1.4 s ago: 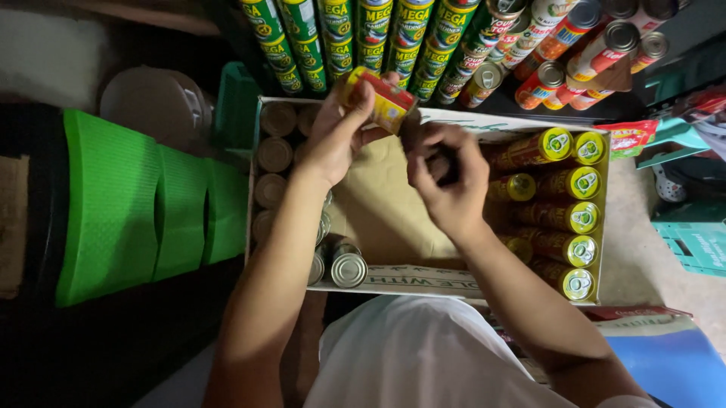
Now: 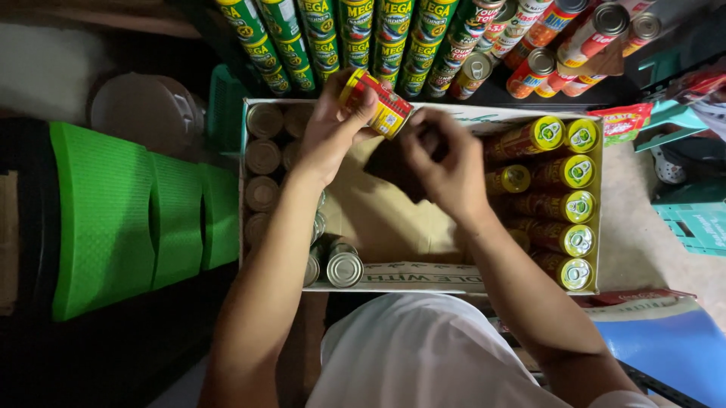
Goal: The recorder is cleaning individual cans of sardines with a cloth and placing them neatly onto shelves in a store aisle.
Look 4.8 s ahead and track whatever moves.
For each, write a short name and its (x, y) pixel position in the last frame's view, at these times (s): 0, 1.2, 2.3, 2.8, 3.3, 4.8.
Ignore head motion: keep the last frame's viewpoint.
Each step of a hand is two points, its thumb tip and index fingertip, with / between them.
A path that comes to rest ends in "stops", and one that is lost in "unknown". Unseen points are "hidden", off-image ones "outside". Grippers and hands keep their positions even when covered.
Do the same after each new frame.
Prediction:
red sardine can with yellow lid: (375, 103) (389, 117) (391, 122) (390, 121) (365, 95) (454, 90)
dark brown cloth: (406, 159) (417, 153) (428, 141) (417, 153) (388, 165) (402, 192)
left hand: (372, 100)/(366, 72) (385, 119)/(410, 98) (392, 134)/(412, 102) (390, 129)/(411, 99) (393, 113)/(364, 68) (437, 128)/(401, 116)
right hand: (407, 142)/(411, 124) (398, 152)/(405, 136) (421, 127)/(427, 124) (415, 133)/(420, 134) (389, 194)/(389, 149) (428, 131)/(448, 85)

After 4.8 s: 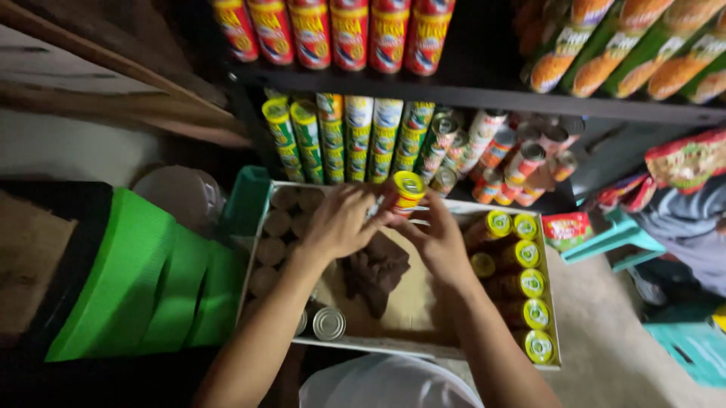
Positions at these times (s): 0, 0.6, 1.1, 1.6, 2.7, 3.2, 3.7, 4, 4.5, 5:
red sardine can with yellow lid: (404, 194) (476, 36) (477, 35) hidden hidden hidden hidden hidden hidden hidden
red sardine can with yellow lid: (481, 265) (481, 265) (481, 265) (481, 265) (448, 249) (362, 187) (364, 195) (394, 209) (404, 208) (393, 205)
dark brown cloth: (375, 272) (375, 272) (375, 272) (375, 272) (375, 272) (355, 297) (397, 255) (421, 210) (398, 241) (382, 245)
left hand: (392, 218)/(368, 211) (447, 143)/(461, 63) (452, 149)/(455, 72) (455, 292)/(465, 249) (421, 271)/(440, 226) (366, 190)/(348, 167) (356, 187)/(364, 175) (394, 203)/(407, 201) (385, 202)/(408, 198) (371, 195)/(390, 192)
right hand: (386, 221)/(402, 191) (459, 71)/(486, 33) (455, 87)/(498, 37) (503, 261)/(507, 241) (430, 255)/(448, 235) (350, 293)/(337, 261) (410, 251)/(400, 229) (424, 226)/(431, 211) (399, 262)/(397, 251) (377, 255)/(379, 232)

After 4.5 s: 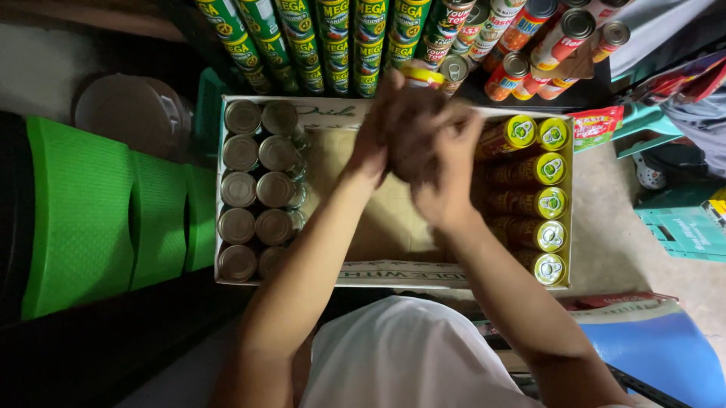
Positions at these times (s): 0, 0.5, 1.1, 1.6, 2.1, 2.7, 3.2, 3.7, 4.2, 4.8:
red sardine can with yellow lid: (419, 91) (404, 88) (411, 91) (420, 89) (418, 95) (403, 102) (374, 66) (376, 83) (360, 76) (396, 106)
dark brown cloth: (416, 134) (396, 140) (420, 129) (432, 122) (426, 129) (430, 115) (400, 128) (420, 121) (425, 139) (419, 138)
left hand: (395, 81)/(426, 75) (377, 73)/(400, 69) (389, 76)/(418, 99) (389, 82)/(415, 94) (391, 88)/(415, 93) (392, 90)/(418, 88) (382, 74)/(416, 56) (398, 94)/(413, 81) (400, 88)/(378, 64) (406, 120)/(408, 90)
right hand: (415, 162)/(412, 148) (387, 154)/(389, 123) (416, 139)/(418, 109) (427, 128)/(428, 107) (423, 140)/(420, 115) (429, 122)/(425, 103) (390, 154)/(399, 114) (422, 120)/(425, 103) (433, 118)/(427, 112) (412, 143)/(412, 112)

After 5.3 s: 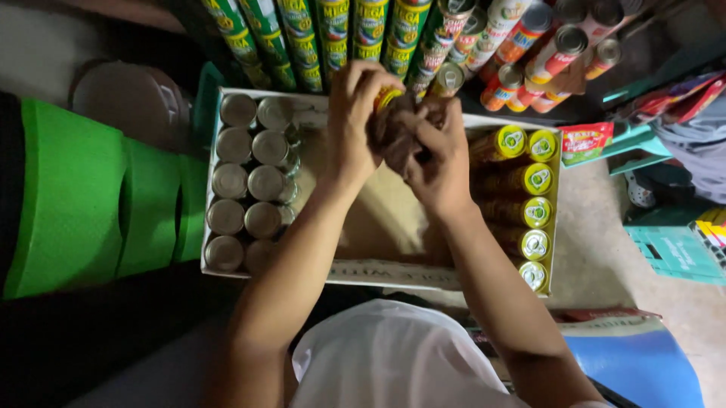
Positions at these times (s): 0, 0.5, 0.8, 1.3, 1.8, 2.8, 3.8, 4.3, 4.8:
red sardine can with yellow lid: (386, 108) (383, 101) (381, 103) (381, 104) (390, 114) (378, 75) (452, 87) outside outside
dark brown cloth: (403, 134) (399, 140) (402, 146) (400, 144) (417, 141) (414, 179) stops
left hand: (412, 107)/(398, 90) (405, 113)/(398, 83) (398, 111)/(395, 87) (395, 108)/(400, 90) (391, 118)/(406, 96) (361, 73)/(361, 44) (425, 81)/(443, 56) outside (461, 15)/outside
right hand: (402, 153)/(397, 116) (395, 150)/(388, 113) (401, 140)/(395, 118) (400, 137)/(397, 111) (423, 137)/(411, 111) (421, 144)/(421, 98) (415, 128)/(441, 81) outside outside

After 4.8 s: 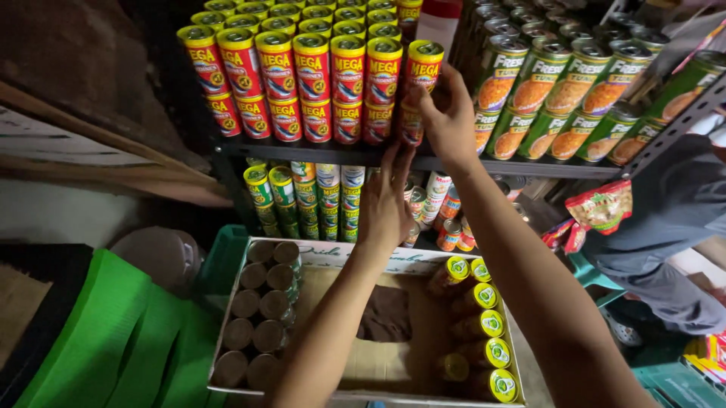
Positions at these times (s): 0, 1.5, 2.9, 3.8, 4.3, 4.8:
red sardine can with yellow lid: (412, 124) (410, 116) (407, 73) (411, 77) (411, 77) hidden
red sardine can with yellow lid: (422, 73) (421, 65) (412, 33) (417, 34) hidden hidden
left hand: (401, 204)/(409, 148) (400, 203)/(413, 152) (404, 199)/(412, 153) (403, 194)/(416, 146) stops
right hand: (418, 91)/(430, 65) (413, 115)/(428, 100) (398, 97)/(418, 75) (424, 151)/(422, 120) (349, 397)/(348, 367) unknown

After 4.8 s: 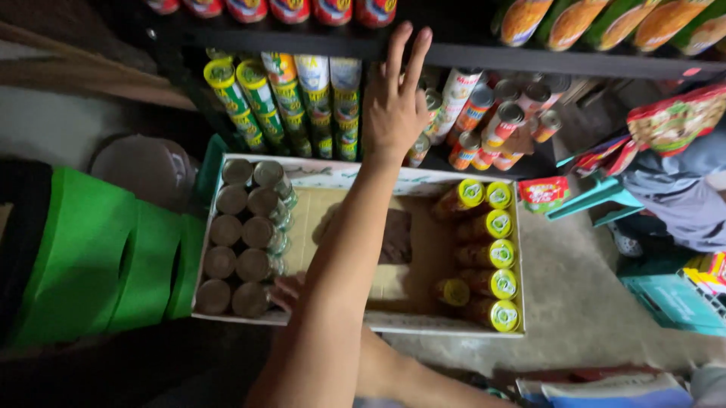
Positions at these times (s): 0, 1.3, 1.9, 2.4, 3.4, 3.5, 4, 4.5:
red sardine can with yellow lid: (464, 196) (464, 196) (464, 196) (464, 196) hidden hidden (374, 195) (326, 194)
dark brown cloth: (392, 237) (392, 237) (392, 237) (385, 236) (518, 220) (525, 209) (465, 188) (417, 194)
left hand: (408, 88)/(426, 35) (410, 91)/(406, 81) (411, 97)/(416, 69) (417, 105)/(426, 66) (467, 211)/(491, 188) (470, 218)/(486, 194) (371, 192)/(386, 189) (320, 173)/(350, 163)

